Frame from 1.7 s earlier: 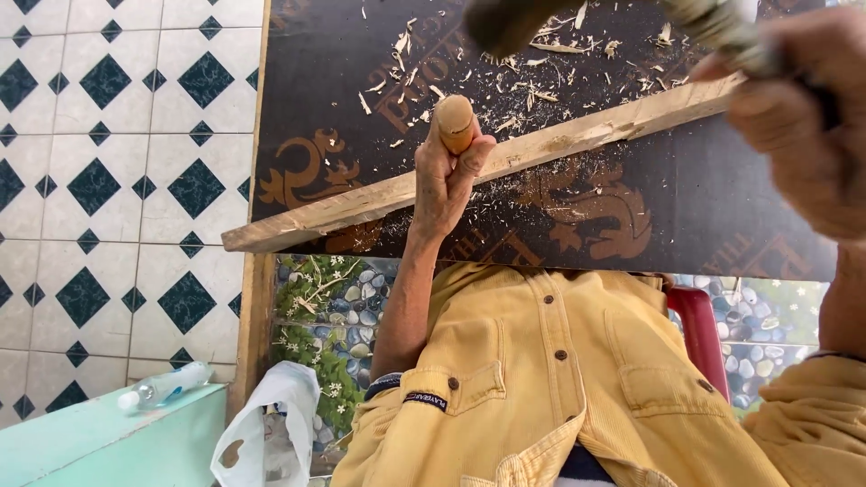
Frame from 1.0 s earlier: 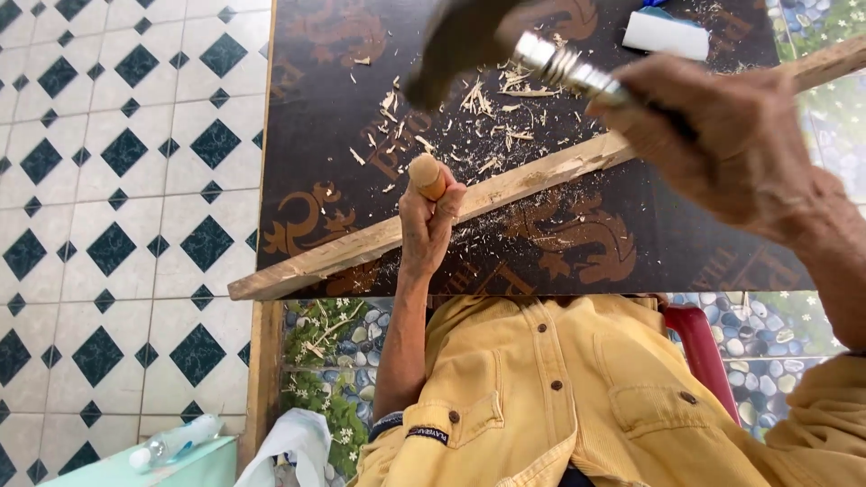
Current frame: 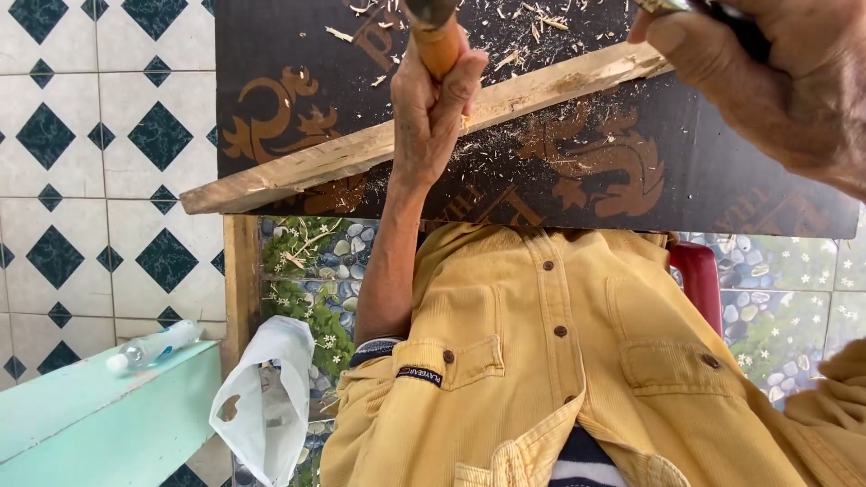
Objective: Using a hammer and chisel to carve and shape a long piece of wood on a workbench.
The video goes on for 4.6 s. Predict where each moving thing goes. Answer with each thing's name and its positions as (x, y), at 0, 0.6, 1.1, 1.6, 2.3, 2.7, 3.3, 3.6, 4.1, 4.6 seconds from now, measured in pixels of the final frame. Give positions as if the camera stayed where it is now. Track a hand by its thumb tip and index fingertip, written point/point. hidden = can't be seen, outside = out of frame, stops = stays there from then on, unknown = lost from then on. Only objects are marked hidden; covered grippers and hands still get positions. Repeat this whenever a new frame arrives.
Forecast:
wooden-handled chisel: (438, 57) (414, 57) (415, 61) (434, 86) (407, 79) (403, 91) (428, 78) (431, 66) stops
claw hammer: (670, 7) (586, 67) (561, 71) (559, 69) (558, 72) (564, 70) (561, 69) (635, 37) outside (571, 54)
left hand: (474, 70)/(469, 61) (433, 37)/(437, 32) (428, 49)/(428, 44) (421, 33)/(433, 58) (394, 32)/(412, 64) (439, 95)/(430, 87) (462, 90)/(457, 90) (472, 81)/(462, 76) (481, 85)/(469, 61) (474, 81)/(463, 57)
right hand: (668, 34)/(644, 29) (595, 96)/(593, 75) (557, 89)/(556, 57) (558, 86)/(554, 60) (566, 89)/(562, 76) (563, 87)/(564, 73) (559, 86)/(560, 72) (641, 57)/(625, 37) outside/(766, 3) (587, 96)/(589, 63)

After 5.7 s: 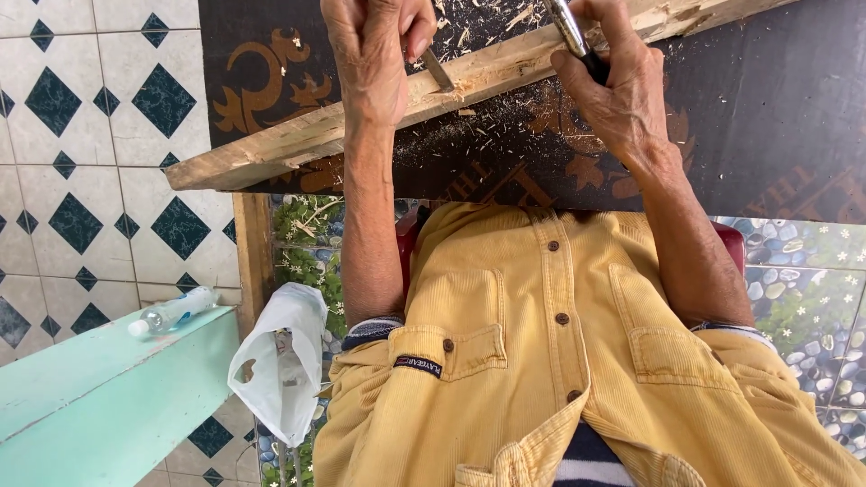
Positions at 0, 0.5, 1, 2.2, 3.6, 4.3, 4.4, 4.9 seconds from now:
wooden-handled chisel: (425, 54) (426, 56) (425, 52) (377, 108) (452, 147) (391, 66) (414, 72) (452, 138)
claw hammer: (570, 31) (572, 35) (572, 36) (571, 35) (584, 43) (581, 48) (580, 50) (563, 17)
left hand: outside/(400, 7) outside/(389, 21) outside (411, 95)/(380, 82) (454, 134)/(460, 108) (419, 80)/(425, 64) (476, 99)/(460, 77) (464, 117)/(455, 92)

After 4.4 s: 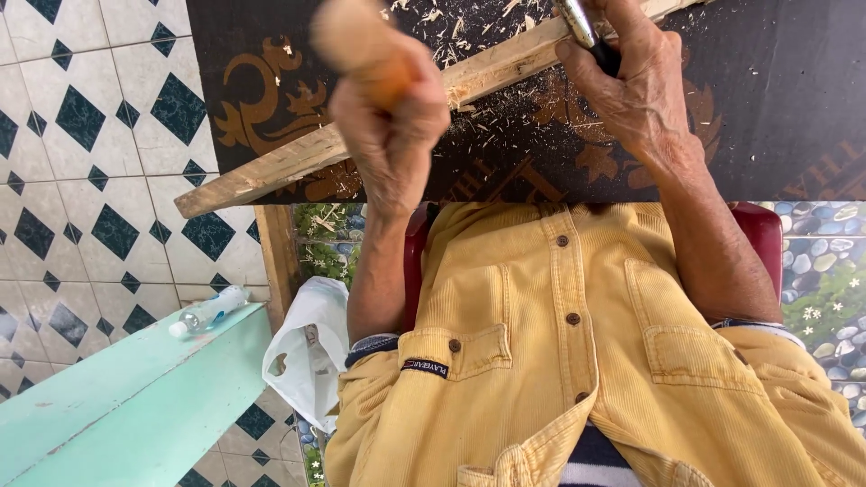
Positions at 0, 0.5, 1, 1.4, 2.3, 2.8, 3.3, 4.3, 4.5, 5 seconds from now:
wooden-handled chisel: (386, 78) (446, 134) (455, 115) (452, 128) (412, 169) (400, 143) (410, 136) (405, 112) (409, 133) (388, 143)
claw hammer: (579, 26) outside outside outside (565, 3) (564, 4) outside outside outside (566, 1)
left hand: (455, 102)/(436, 78) (457, 110)/(445, 85) (459, 103)/(456, 85) (455, 106)/(452, 97) (420, 129)/(405, 134) (418, 125)/(401, 125) (411, 130)/(404, 121) (414, 125)/(432, 107) (426, 127)/(435, 119) (429, 139)/(410, 135)
right hand: (567, 40)/outside (574, 34)/(574, 0) (558, 44)/(568, 7) (561, 42)/(568, 1) (568, 30)/outside (560, 30)/outside (558, 45)/(568, 1) (560, 45)/(564, 1) (567, 37)/(568, 2) (569, 31)/(579, 1)

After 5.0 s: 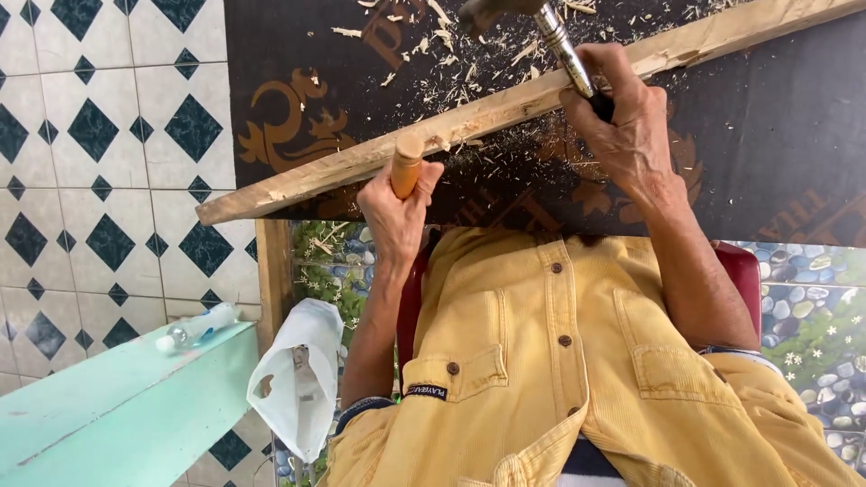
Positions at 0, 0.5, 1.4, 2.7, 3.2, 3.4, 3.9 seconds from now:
wooden-handled chisel: (405, 173) (419, 163) (410, 178) (344, 106) (350, 111) (330, 116) (363, 92)
left hand: (443, 172)/(425, 167) (449, 147)/(447, 173) (438, 169)/(442, 171) (333, 109)/(325, 81) (339, 135)/(329, 69) (291, 129)/(300, 61) (322, 107)/(373, 80)

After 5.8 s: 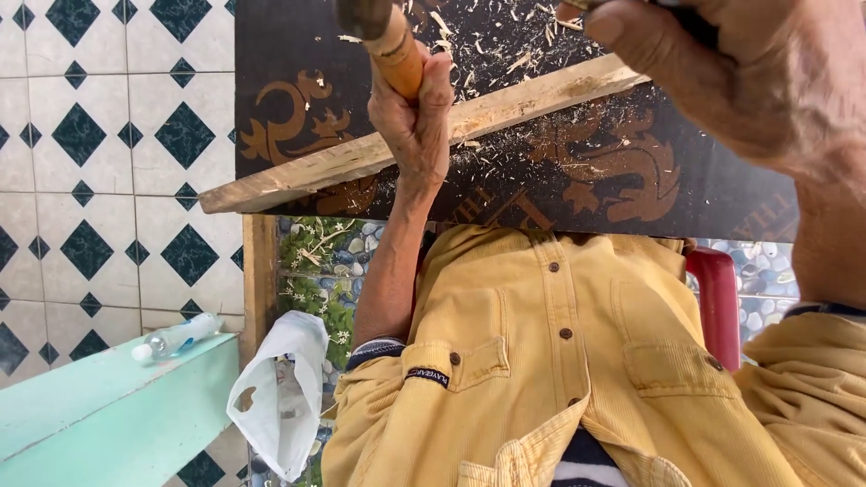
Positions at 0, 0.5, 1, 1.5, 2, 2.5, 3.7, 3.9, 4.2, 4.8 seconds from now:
wooden-handled chisel: (403, 74) (398, 76) (334, 124) (431, 164) (428, 169) (413, 167) (469, 192) (475, 182) (492, 198) (375, 184)
claw hammer: hidden (568, 10) (603, 136) (617, 187) (635, 180) stops
long wooden plank: (568, 87) (568, 87) (568, 87) (568, 87) (568, 87) (568, 87) (608, 82) (601, 83) (586, 92) (538, 103)
left hand: (440, 72)/(422, 53) (437, 71)/(430, 68) (378, 123)/(377, 114) (443, 161)/(424, 163) (437, 174)/(427, 155) (428, 160)/(424, 179) (482, 202)/(470, 195) (484, 193)/(474, 183) (497, 196)/(488, 183) (406, 170)/(392, 161)

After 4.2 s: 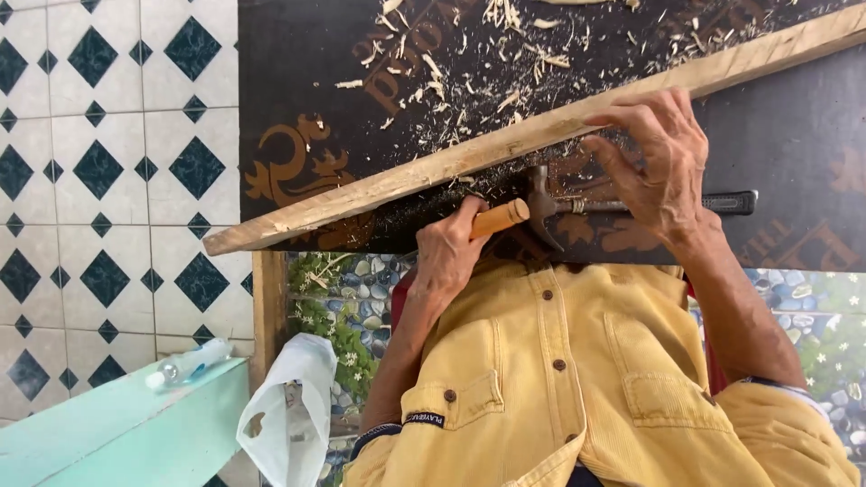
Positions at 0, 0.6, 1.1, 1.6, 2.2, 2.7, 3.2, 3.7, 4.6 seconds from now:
wooden-handled chisel: (484, 223) (365, 219) (318, 243) (384, 182) (387, 182) (386, 183) (383, 139) (369, 121) (368, 157)
long wooden plank: (568, 122) (524, 131) (524, 131) (524, 131) (524, 131) (550, 122) (566, 93) (581, 77) (556, 91)
left hand: (489, 221)/(479, 209) (395, 205)/(381, 196) (339, 229)/(347, 192) (394, 182)/(388, 159) (394, 184)/(392, 164) (399, 172)/(390, 168) (383, 143)/(375, 130) (391, 114)/(373, 111) (395, 147)/(367, 132)
right hand: (588, 137)/(593, 118) (539, 156)/(549, 103) (511, 183)/(508, 178) (461, 171)/(458, 164) (502, 183)/(500, 177) (619, 116)/(645, 78) (576, 121)/(559, 59) (561, 135)/(529, 43) (509, 103)/(504, 71)

